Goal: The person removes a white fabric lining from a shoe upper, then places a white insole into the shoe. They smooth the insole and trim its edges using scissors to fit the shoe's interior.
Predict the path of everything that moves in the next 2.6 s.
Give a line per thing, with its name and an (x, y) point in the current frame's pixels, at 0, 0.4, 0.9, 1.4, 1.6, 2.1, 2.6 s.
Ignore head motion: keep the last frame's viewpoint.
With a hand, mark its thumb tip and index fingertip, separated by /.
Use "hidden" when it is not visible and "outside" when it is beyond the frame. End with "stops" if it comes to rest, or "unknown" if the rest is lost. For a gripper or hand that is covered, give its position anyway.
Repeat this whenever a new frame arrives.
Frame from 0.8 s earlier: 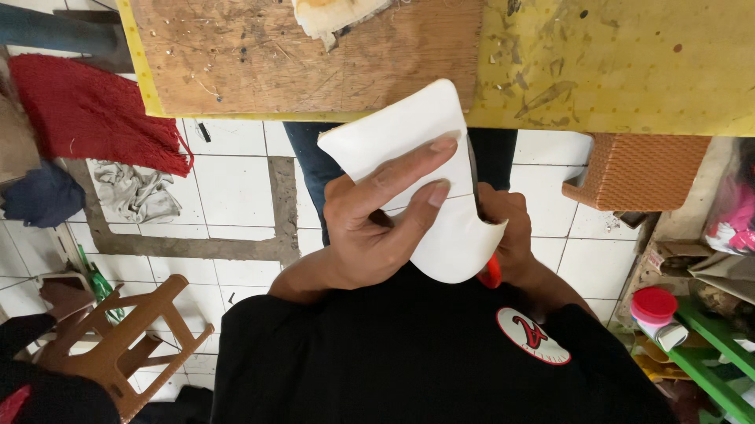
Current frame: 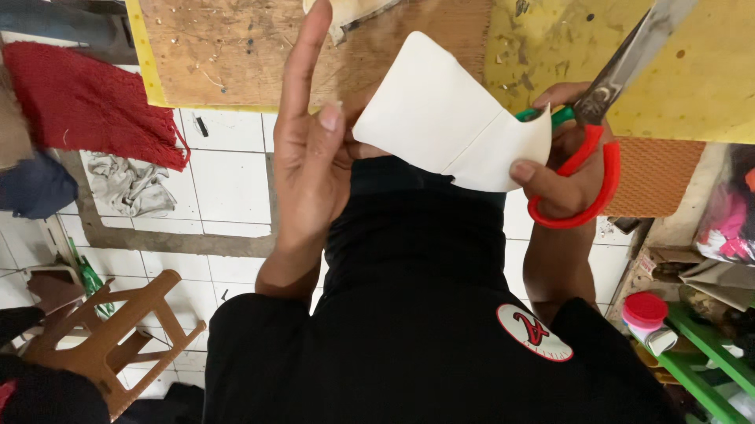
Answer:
white shoe upper: (451, 124) (456, 118) (452, 140) (466, 182) (421, 140) (393, 138) (377, 169)
scissors with red and green handles: (593, 108) (587, 91) (608, 97) (610, 110) (583, 105) (480, 202) (485, 212)
left hand: (349, 113)/(310, 13) (403, 130)/(342, 16) (339, 111)/(395, 74) (452, 195)/(453, 79) (427, 147)/(346, 45) (442, 180)/(415, 144) (445, 196)/(423, 176)
right hand: (516, 168)/(544, 108) (523, 148)/(535, 87) (524, 157)/(549, 92) (544, 166)/(583, 71) (552, 137)/(557, 81) (458, 222)/(469, 180) (470, 234)/(473, 186)

